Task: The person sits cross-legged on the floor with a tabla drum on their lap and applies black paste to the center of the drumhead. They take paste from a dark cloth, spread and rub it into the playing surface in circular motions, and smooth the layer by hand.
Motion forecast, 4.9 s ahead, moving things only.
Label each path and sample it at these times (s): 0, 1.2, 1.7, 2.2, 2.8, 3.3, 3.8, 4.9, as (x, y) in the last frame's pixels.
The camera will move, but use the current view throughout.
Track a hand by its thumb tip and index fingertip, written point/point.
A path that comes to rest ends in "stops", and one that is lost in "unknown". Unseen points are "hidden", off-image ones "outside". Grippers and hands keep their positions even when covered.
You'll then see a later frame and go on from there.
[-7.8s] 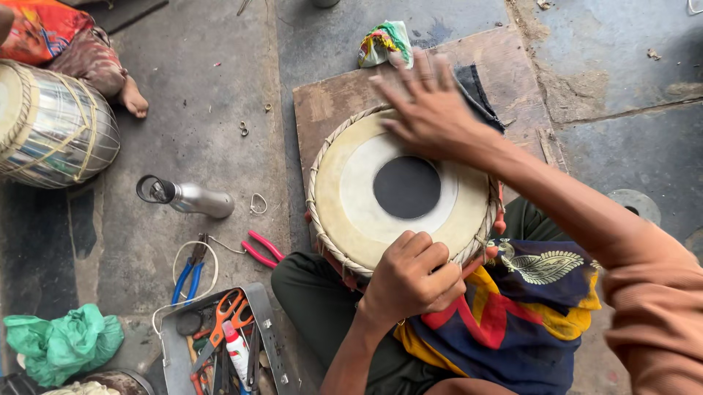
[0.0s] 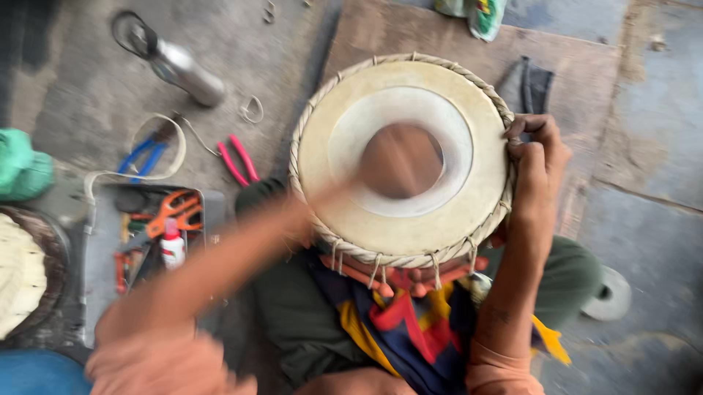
tabla drum: (402, 160) (413, 169) (409, 172) (433, 189) (431, 191) (433, 193) (436, 194) (428, 191)
smooth black polishing stone: hidden hidden hidden hidden hidden (394, 218) (486, 76) (626, 224)
right hand: (528, 150)/(517, 141) (533, 161)/(524, 153) (530, 152)/(523, 147) (555, 179)/(554, 160) (378, 242)/(378, 194) (382, 220)/(405, 174) (451, 137)/(460, 119) (606, 195)/(603, 202)

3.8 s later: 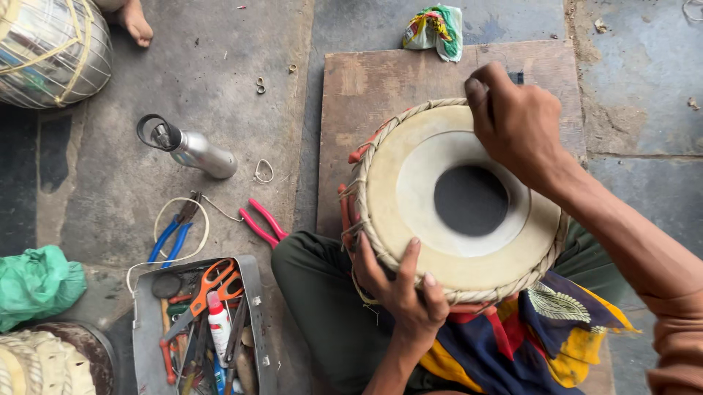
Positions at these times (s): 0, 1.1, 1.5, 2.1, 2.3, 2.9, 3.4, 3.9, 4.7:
tabla drum: (462, 201) (455, 200) (448, 201) stops
dark grey cloth: (515, 79) (515, 79) (515, 79) (503, 111) (505, 112) (476, 113) (495, 105) stops
smooth black polishing stone: (477, 90) (639, 184) (571, 271) (488, 377) stops
left hand: (438, 273)/(422, 236) (421, 273)/(400, 234) (438, 257)/(417, 212) (489, 235)/(493, 171) (490, 238)/(496, 173) (486, 245)/(493, 179) (483, 244)/(488, 181) (485, 245)/(490, 183) (489, 249)/(490, 188)
right hand: (458, 148)/(460, 132) (611, 164)/(610, 171) (498, 321)/(502, 323) (506, 134)/(528, 124) (513, 109)/(519, 118) (516, 121)/(525, 117) (509, 129)/(509, 126) (495, 169)/(501, 162) (497, 170)/(511, 160)

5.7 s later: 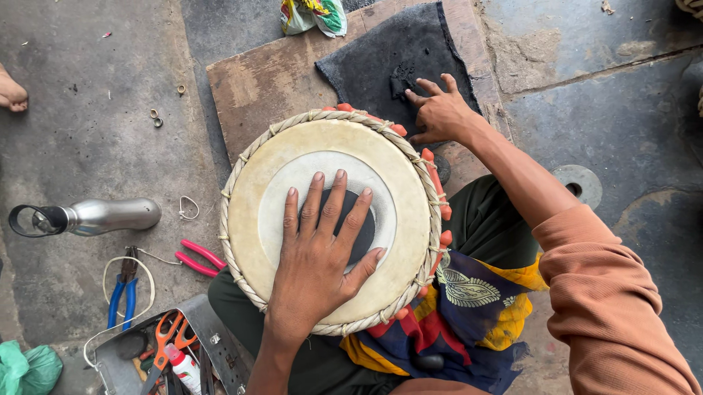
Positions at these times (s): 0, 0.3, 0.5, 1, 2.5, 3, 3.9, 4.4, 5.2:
dark grey cloth: (395, 68) (395, 68) (395, 68) (395, 68) (395, 68) (395, 68) (389, 58) (386, 67) (378, 53)
green, white and yellow plastic packet: (314, 15) (314, 15) (314, 15) (314, 15) (443, 66) (471, 133) (469, 123) (469, 127) (451, 101)
left hand: (381, 252)/(367, 193) (382, 253)/(369, 193) (382, 253)/(369, 193) (380, 250)/(368, 194) (376, 242)/(359, 190) (374, 243)/(359, 191) (527, 324)/(544, 306) (360, 281)/(368, 258) (369, 102)/(357, 92)
right hand: (414, 147)/(425, 133) (412, 117)/(401, 88) (421, 116)/(394, 84) (402, 101)/(390, 79) (485, 22)/(499, 18) (447, 121)/(447, 104) (442, 102)/(449, 81) (432, 117)/(446, 102) (389, 70)/(413, 62)

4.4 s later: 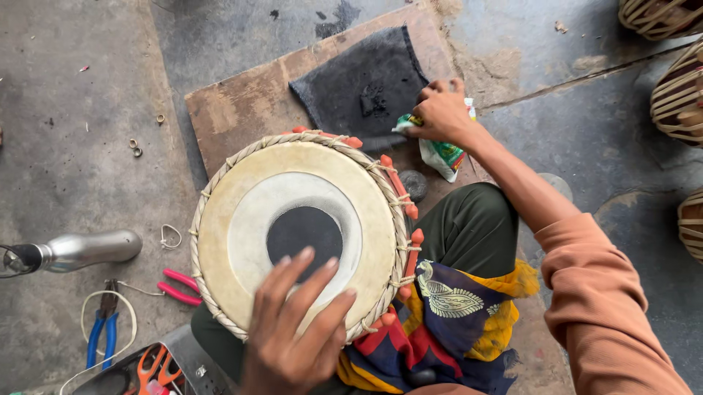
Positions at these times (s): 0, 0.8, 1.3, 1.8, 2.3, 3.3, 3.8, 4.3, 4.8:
dark grey cloth: (360, 90) (350, 78) (351, 79) (350, 77) (351, 78) (360, 74) (357, 77) (361, 87) (363, 87)
green, white and yellow plastic packet: (442, 143) (420, 117) (422, 119) (424, 120) (425, 122) (382, 61) (353, 19) stops
left hand: (340, 301)/(346, 278) (344, 124)/(333, 115) (344, 122)/(335, 104) (343, 121)/(334, 101) (343, 116)/(333, 98) (349, 124)/(348, 118) (350, 106)/(341, 92) (329, 165)/(300, 110) (336, 288)/(314, 230)
right hand: (409, 134)/(421, 119) (363, 92)/(386, 84) (372, 96)/(394, 89) (382, 103)/(397, 90) (392, 92)/(411, 82) unknown

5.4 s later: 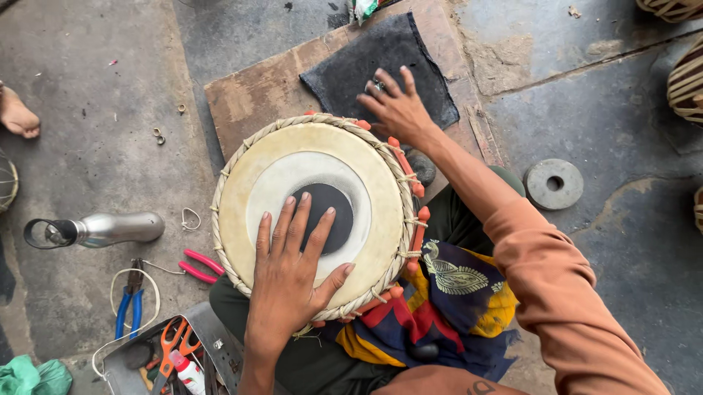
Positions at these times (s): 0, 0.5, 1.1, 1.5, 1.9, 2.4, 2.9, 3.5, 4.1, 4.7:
right hand: (367, 128)/(352, 94) (373, 133)/(357, 94) (373, 137)/(357, 76) (377, 139)/(362, 78) (376, 138)/(360, 79) (370, 137)/(361, 82) (388, 145)/(365, 95) (379, 133)/(381, 68) (370, 136)/(366, 88) (378, 127)/(377, 66)

